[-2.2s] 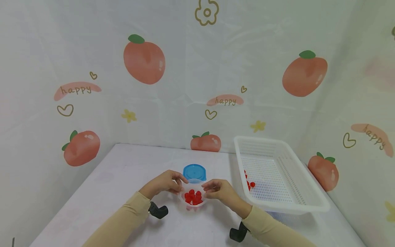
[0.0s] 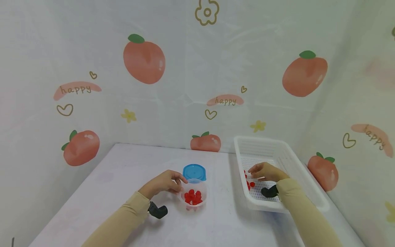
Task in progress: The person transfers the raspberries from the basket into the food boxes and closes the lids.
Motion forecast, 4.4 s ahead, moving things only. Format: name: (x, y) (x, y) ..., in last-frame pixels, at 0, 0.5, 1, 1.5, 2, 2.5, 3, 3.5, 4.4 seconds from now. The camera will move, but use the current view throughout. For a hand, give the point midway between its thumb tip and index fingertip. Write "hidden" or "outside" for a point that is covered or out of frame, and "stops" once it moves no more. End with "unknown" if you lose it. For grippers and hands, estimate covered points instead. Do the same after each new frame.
red raspberry: (252, 184) (252, 184) (252, 184) (250, 174) (247, 153) (238, 143) (220, 155) (210, 174) (205, 188)
right hand: (250, 177) (251, 186) (252, 188) (250, 178) (246, 155) (237, 145) (219, 158) (207, 176) (202, 190)

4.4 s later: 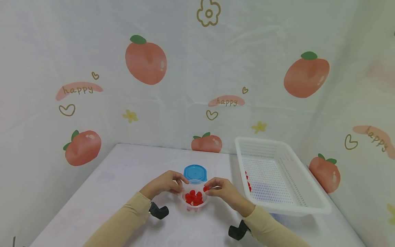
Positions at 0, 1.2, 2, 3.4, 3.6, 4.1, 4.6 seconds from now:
right hand: (203, 190) (203, 191) (214, 171) (243, 169) (243, 174) stops

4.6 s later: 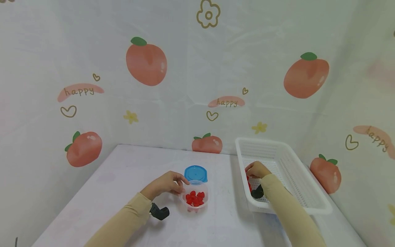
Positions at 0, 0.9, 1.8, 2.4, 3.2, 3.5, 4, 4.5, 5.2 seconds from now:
red raspberry: (248, 172) (255, 145) (235, 147) (212, 179) (208, 190) (207, 190) (205, 192) (202, 196) hidden
right hand: (246, 175) (253, 146) (233, 149) (210, 180) (204, 191) (204, 192) (203, 193) (204, 192) (218, 167)

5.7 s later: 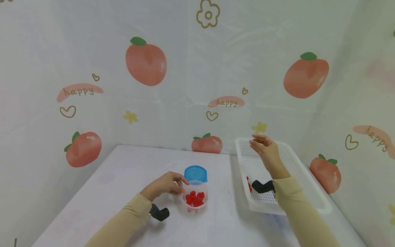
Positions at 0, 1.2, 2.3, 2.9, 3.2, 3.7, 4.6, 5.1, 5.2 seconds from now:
red raspberry: (248, 178) (248, 178) (248, 175) (252, 158) (251, 148) (237, 149) (209, 186) (207, 191) (207, 191)
right hand: (250, 140) (246, 179) (247, 179) (250, 160) (251, 150) (237, 152) (206, 189) (204, 195) (204, 194)

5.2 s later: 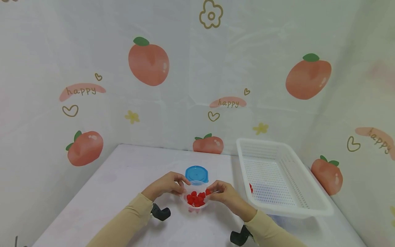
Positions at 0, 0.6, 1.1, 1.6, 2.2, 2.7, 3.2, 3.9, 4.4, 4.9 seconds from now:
red raspberry: (251, 186) (251, 186) (251, 186) (251, 186) (251, 186) (251, 186) (251, 186) (251, 184) (252, 157) (243, 143)
right hand: (205, 195) (205, 195) (206, 196) (207, 189) (245, 145) (247, 167) (248, 186) (250, 186) (251, 158) (243, 146)

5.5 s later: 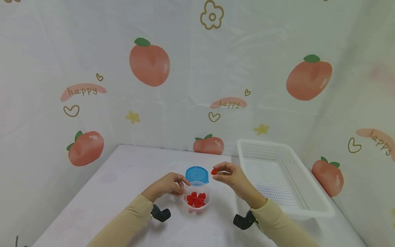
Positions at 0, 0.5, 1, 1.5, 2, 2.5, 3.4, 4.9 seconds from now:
red raspberry: (214, 172) (205, 192) (204, 193) (205, 194) (203, 196) hidden hidden hidden
right hand: (212, 174) (203, 194) (201, 195) (201, 195) (202, 195) (205, 188) (252, 153) (252, 194)

